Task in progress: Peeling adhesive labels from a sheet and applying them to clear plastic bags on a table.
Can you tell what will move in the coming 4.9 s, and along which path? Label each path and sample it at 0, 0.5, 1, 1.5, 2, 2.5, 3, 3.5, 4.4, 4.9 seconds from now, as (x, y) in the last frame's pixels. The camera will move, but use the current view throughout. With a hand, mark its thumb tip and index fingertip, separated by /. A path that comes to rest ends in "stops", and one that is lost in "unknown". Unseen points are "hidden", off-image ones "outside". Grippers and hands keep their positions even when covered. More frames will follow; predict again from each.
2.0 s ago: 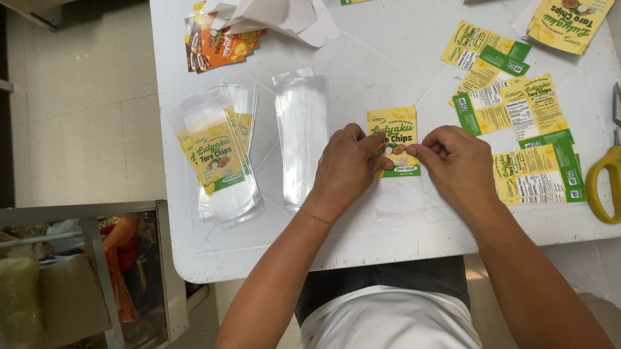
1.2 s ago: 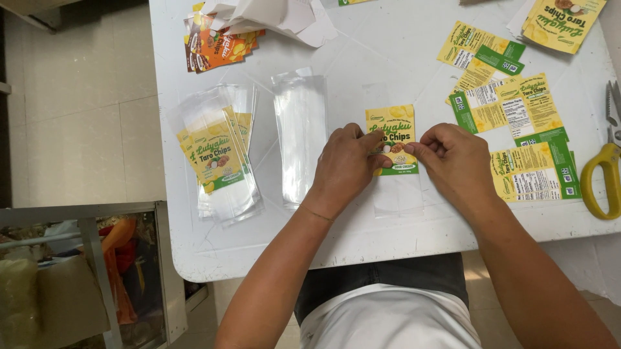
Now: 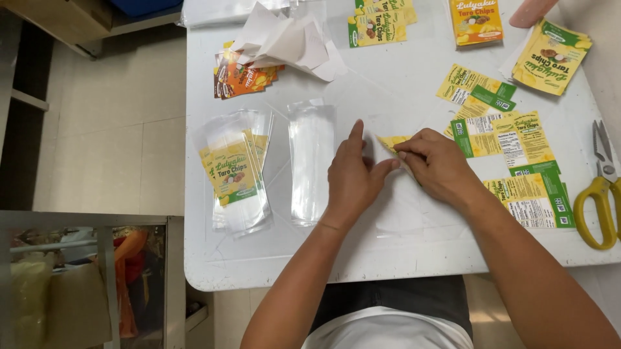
yellow taro chips label: (400, 155) (394, 165) (395, 168) (391, 174) (392, 175) (409, 221) (229, 164) stops
clear plastic bag: (398, 176) (398, 176) (398, 176) (398, 176) (398, 176) (411, 226) (235, 172) stops
white backing paper: hidden (369, 215) (387, 213) (323, 183) (324, 60) (326, 46) stops
clear plastic bag: (312, 163) (312, 163) (312, 163) (312, 163) (312, 163) (312, 163) (312, 163) (310, 168) (380, 167) (385, 166)
left hand: (393, 163)/(357, 127) (331, 257)/(328, 242) (360, 226)/(365, 232) (304, 182)/(314, 173) (327, 92)/(319, 59) (377, 282)/(391, 256) (261, 234)/(236, 193) (284, 233)/(266, 205) (410, 244)/(405, 220) (410, 244)/(403, 221)
right hand: (404, 154)/(396, 149) (374, 199)/(395, 156) (391, 173)/(393, 154) (375, 235)/(385, 199) (380, 242)/(388, 210) (454, 213)/(451, 199) (337, 223)/(332, 203) (314, 230)/(315, 209) (484, 139)/(489, 118) (536, 92)/(556, 105)

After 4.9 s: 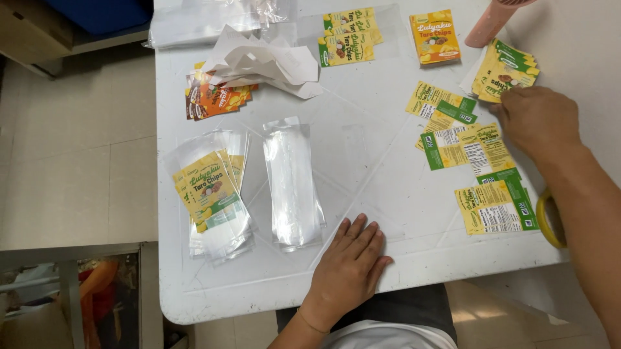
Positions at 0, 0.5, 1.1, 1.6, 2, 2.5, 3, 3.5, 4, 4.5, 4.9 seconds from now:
yellow taro chips label: (504, 74) (418, 196) (368, 253) (365, 258) (366, 259) (366, 258) (366, 257) (366, 249) (368, 233) (352, 237) (353, 238)
yellow taro chips label: hidden hidden hidden hidden hidden hidden hidden (383, 238) (406, 204) (494, 86) (494, 86)
left hand: (391, 259)/(382, 236) (363, 239)/(359, 208) (385, 235)/(377, 239) (387, 236)/(369, 240) (390, 235)/(370, 239) (389, 234)/(372, 239) (387, 233)/(371, 240) (373, 225)/(376, 230) (350, 220)/(362, 218) (352, 222)/(360, 222) (375, 222)/(363, 225)
right hand: (495, 105)/(512, 117) (467, 191)/(437, 178) (394, 236)/(387, 222) (399, 238)/(409, 222) (401, 237)/(414, 224) (403, 236)/(420, 227) (400, 237)/(415, 227) (399, 236)/(413, 219) (434, 182)/(446, 176) (487, 121)/(485, 107) (388, 228)/(392, 211)

